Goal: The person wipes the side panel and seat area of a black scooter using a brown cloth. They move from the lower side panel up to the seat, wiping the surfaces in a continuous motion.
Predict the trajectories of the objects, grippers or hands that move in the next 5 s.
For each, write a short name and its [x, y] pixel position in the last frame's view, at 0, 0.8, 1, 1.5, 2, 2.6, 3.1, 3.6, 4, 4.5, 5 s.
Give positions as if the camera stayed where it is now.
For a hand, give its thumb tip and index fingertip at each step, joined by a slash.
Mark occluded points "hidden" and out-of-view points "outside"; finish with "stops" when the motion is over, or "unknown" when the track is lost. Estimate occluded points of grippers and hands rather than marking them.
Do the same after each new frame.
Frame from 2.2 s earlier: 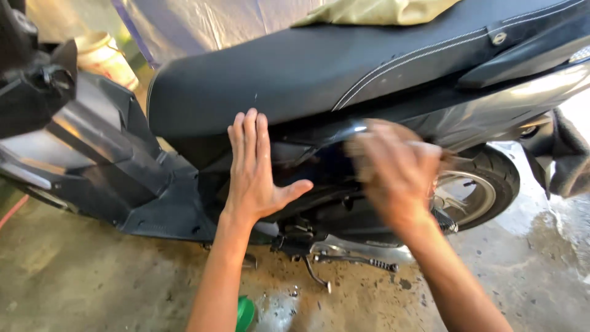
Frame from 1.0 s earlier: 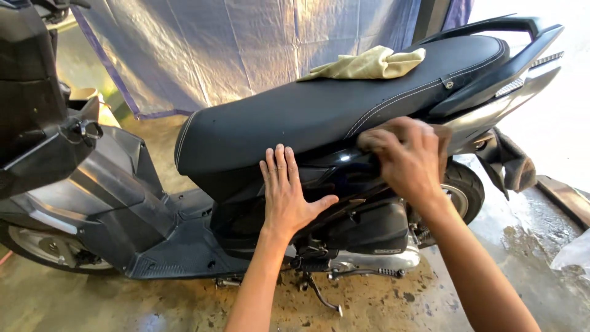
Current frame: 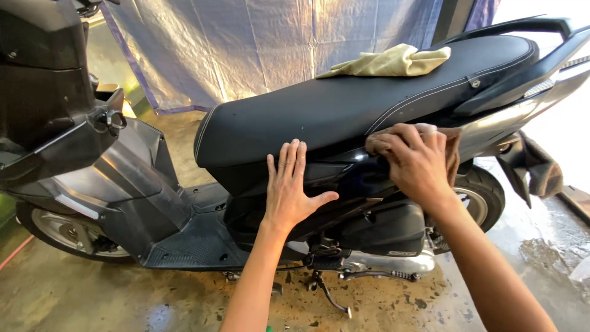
brown cloth: [419, 152] [367, 157] [337, 162] [473, 142] [469, 142] [467, 136] [367, 157] [396, 155] [454, 142] [400, 160] [411, 159]
left hand: [337, 198]/[302, 143] [310, 195]/[277, 137] [306, 197]/[275, 138] [326, 195]/[288, 138] [347, 194]/[311, 134] [344, 194]/[309, 136] [339, 196]/[307, 136] [344, 198]/[307, 136] [346, 196]/[307, 136] stops
right hand: [379, 151]/[368, 145] [330, 161]/[323, 156] [301, 162]/[295, 158] [430, 133]/[424, 122] [427, 137]/[415, 126] [431, 135]/[415, 124] [338, 160]/[326, 155] [363, 159]/[348, 150] [417, 138]/[409, 131] [386, 163]/[371, 152] [392, 159]/[384, 148]

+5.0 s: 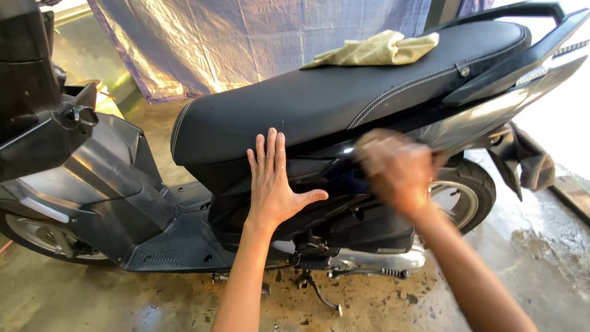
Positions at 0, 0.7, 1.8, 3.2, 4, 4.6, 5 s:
brown cloth: [395, 159] [430, 145] [476, 138] [416, 173] [378, 164] [403, 189] [417, 208]
left hand: [330, 200]/[282, 134] [328, 205]/[282, 132] [375, 197]/[332, 122] [400, 178]/[392, 147] [366, 139]/[369, 140] [392, 188]/[363, 128] [384, 151]/[385, 152]
right hand: [375, 159]/[366, 147] [410, 139]/[413, 137] [429, 143]/[425, 122] [429, 128]/[422, 131] [398, 183]/[402, 151] [420, 146]/[420, 146] [421, 176]/[421, 158]

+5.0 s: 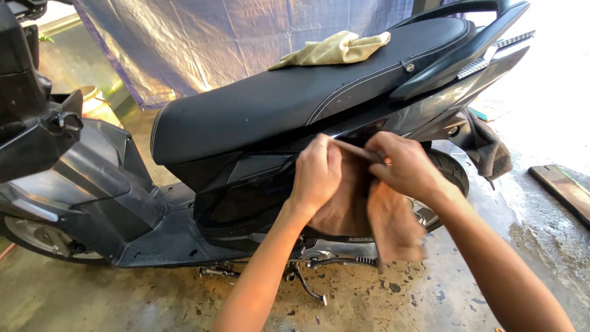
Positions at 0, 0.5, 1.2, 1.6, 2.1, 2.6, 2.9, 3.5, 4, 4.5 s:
brown cloth: [367, 198] [379, 161] [396, 140] [404, 134] [387, 139] [429, 127] [406, 162] [397, 212] [369, 231] [352, 233]
left hand: [332, 146]/[336, 147] [325, 126]/[330, 126] [364, 123]/[365, 106] [388, 126]/[374, 98] [369, 137]/[355, 111] [404, 142]/[413, 115] [413, 158]/[416, 153] [360, 191]/[362, 181] [347, 217]/[343, 217] [346, 202]/[358, 200]
right hand: [372, 168]/[371, 151] [421, 133]/[418, 124] [441, 95]/[444, 86] [448, 92]/[438, 93] [368, 149]/[378, 113] [423, 122]/[433, 105] [431, 159]/[432, 153] [414, 207]/[411, 209] [387, 210]/[377, 191] [342, 240]/[353, 195]

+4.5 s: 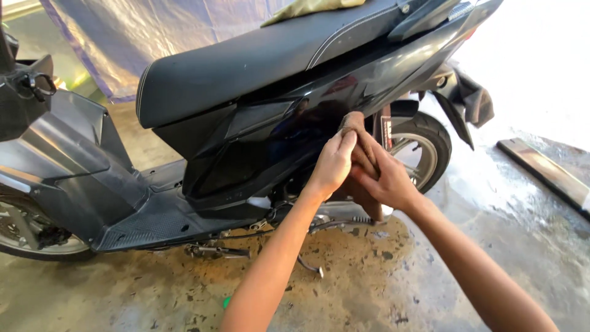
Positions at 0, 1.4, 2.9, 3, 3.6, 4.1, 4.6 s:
brown cloth: [361, 164] [399, 76] [409, 73] [444, 54] [415, 77] [460, 39] [414, 65]
left hand: [356, 130]/[364, 135] [372, 99]/[367, 69] [381, 105]/[354, 51] [382, 105]/[354, 53] [388, 101]/[360, 50] [394, 97]/[366, 39] [395, 91]/[369, 26]
right hand: [352, 174]/[361, 127] [400, 85]/[388, 63] [411, 85]/[407, 57] [440, 71]/[433, 43] [419, 88]/[412, 61] [448, 68]/[451, 29] [417, 75]/[410, 54]

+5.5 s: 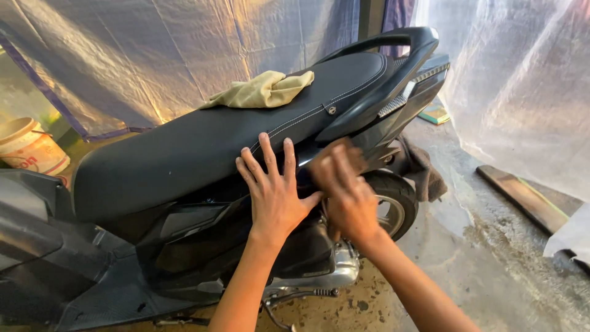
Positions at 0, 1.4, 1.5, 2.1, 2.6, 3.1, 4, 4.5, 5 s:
brown cloth: [336, 171] [382, 143] [360, 164] [393, 136] [381, 148] [391, 135] [325, 185] [323, 213] [296, 189]
left hand: [322, 195]/[286, 142] [328, 196]/[288, 141] [332, 194]/[290, 140] [331, 195]/[294, 139] [332, 196]/[294, 140] [330, 196]/[293, 143] [299, 202]/[288, 152] [311, 226]/[308, 211] [329, 170]/[308, 150]
right hand: [351, 184]/[336, 158] [378, 157]/[373, 121] [367, 173]/[355, 141] [388, 149]/[384, 112] [382, 160]/[371, 128] [388, 157]/[377, 119] [332, 198]/[314, 173] [321, 217]/[307, 208] [355, 148]/[351, 138]

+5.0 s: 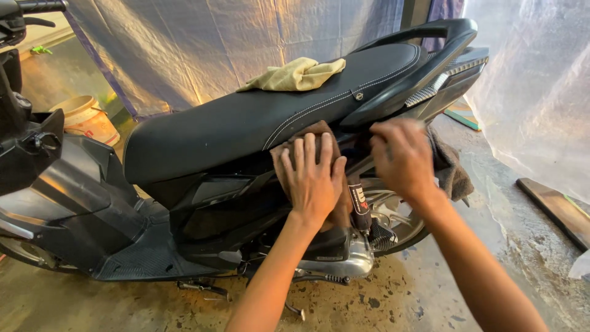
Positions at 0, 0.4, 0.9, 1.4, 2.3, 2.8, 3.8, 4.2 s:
brown cloth: [312, 171] [318, 166] [300, 157] [318, 162] [313, 177] [322, 161] [331, 164] [330, 166]
left hand: [346, 156]/[327, 134] [343, 160]/[343, 138] [328, 161]/[338, 133] [346, 149]/[343, 127] [329, 154]/[316, 135] [350, 150]/[330, 126] [364, 145]/[335, 124] [362, 141]/[334, 123]
right hand: [374, 136]/[371, 126] [392, 75]/[402, 77] [388, 77]/[399, 77] [386, 78]/[401, 79] [385, 80]/[398, 79] [387, 79]/[400, 76] stops

